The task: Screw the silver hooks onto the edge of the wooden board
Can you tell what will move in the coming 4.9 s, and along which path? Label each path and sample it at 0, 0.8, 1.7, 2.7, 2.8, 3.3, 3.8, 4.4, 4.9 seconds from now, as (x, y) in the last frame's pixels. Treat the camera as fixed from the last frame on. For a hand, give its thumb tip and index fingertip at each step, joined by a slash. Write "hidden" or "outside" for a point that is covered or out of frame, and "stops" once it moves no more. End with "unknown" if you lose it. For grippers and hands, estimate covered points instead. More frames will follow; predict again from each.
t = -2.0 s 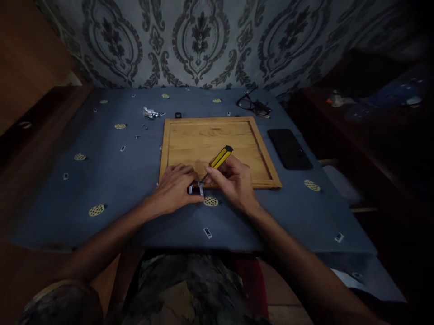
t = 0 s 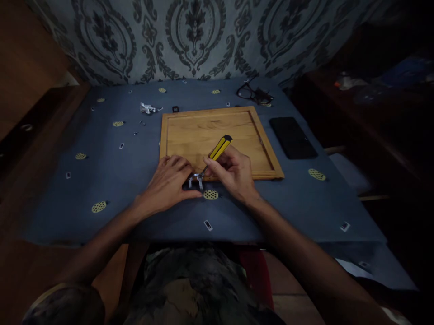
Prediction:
yellow and black screwdriver: (216, 153) (217, 154) (222, 155) (205, 151) (204, 151) (231, 143) (223, 152) (214, 153) (209, 152)
right hand: (200, 160)/(210, 160) (200, 161)/(210, 163) (203, 159)/(212, 162) (198, 158)/(194, 148) (196, 159)/(197, 152) (220, 141)/(226, 147) (214, 150)/(221, 155) (207, 153)/(208, 151) (202, 158)/(203, 155)

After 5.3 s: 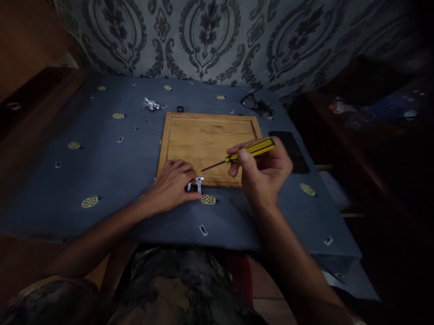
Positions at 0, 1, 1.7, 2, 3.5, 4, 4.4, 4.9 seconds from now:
yellow and black screwdriver: (243, 153) (221, 160) (215, 162) (219, 163) (220, 164) (216, 165) (234, 156) (222, 159)
right hand: (237, 149)/(243, 155) (221, 159)/(215, 150) (205, 169)/(211, 165) (208, 165)/(219, 164) (207, 172)/(215, 167) (208, 173)/(211, 169) (221, 159)/(228, 160) (210, 163)/(221, 164)

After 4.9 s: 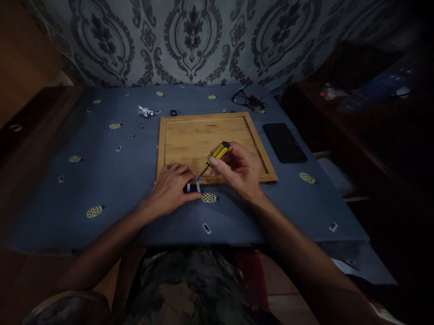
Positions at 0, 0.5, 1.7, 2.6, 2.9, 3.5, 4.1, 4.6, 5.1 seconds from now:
right hand: (203, 162)/(215, 162) (204, 168)/(208, 165) (199, 167)/(214, 165) (200, 172)/(209, 163) (201, 172)/(206, 166) (204, 165)/(217, 164) (201, 170)/(207, 164) (199, 174)/(211, 167) (203, 169)/(213, 166)

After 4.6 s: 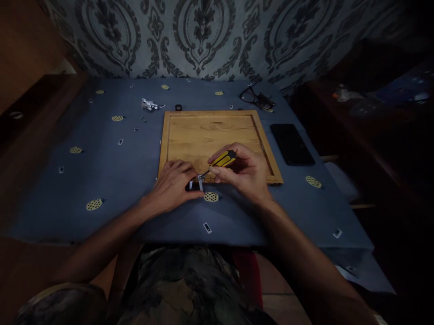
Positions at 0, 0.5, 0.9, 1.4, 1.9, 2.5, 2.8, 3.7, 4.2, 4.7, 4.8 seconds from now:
yellow and black screwdriver: (220, 161) (223, 162) (227, 157) (221, 160) (218, 163) (233, 155) (223, 158) (217, 161) (225, 158) (223, 158) (221, 159)
right hand: (205, 173)/(217, 165) (209, 167)/(219, 164) (211, 161)/(222, 161) (206, 168)/(218, 165) (205, 176)/(217, 167) (215, 159)/(232, 160) (207, 164)/(225, 164) (204, 172)/(213, 172) (208, 165)/(224, 168) stops

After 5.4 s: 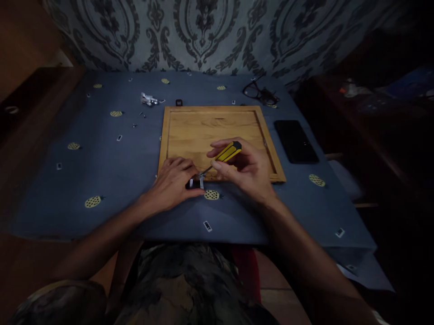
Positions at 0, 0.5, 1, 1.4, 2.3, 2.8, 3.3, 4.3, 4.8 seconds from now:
yellow and black screwdriver: (224, 156) (225, 160) (221, 158) (217, 158) (226, 156) (222, 161) (221, 154) (259, 151) (231, 158)
right hand: (208, 165)/(211, 151) (207, 169)/(214, 164) (212, 165)/(211, 158) (205, 163)/(215, 163) (213, 156)/(225, 159) (209, 163)/(221, 163) (210, 158)/(214, 157) (243, 150)/(248, 152) (216, 158)/(225, 159)

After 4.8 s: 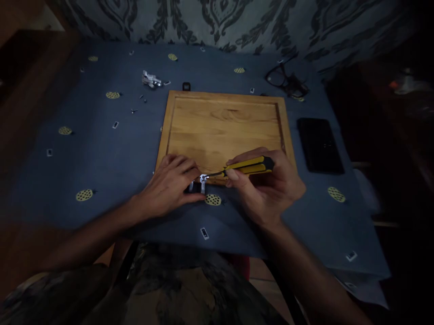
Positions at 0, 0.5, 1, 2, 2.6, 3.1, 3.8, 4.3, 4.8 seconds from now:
yellow and black screwdriver: (242, 168) (232, 168) (236, 170) (240, 169) (229, 168) (228, 168) (240, 168) stops
right hand: (223, 166)/(234, 168) (210, 172)/(222, 167) (210, 176)/(221, 176) (221, 166)/(229, 170) (211, 176)/(213, 163) (208, 171)/(218, 171) (221, 169)/(228, 171) stops

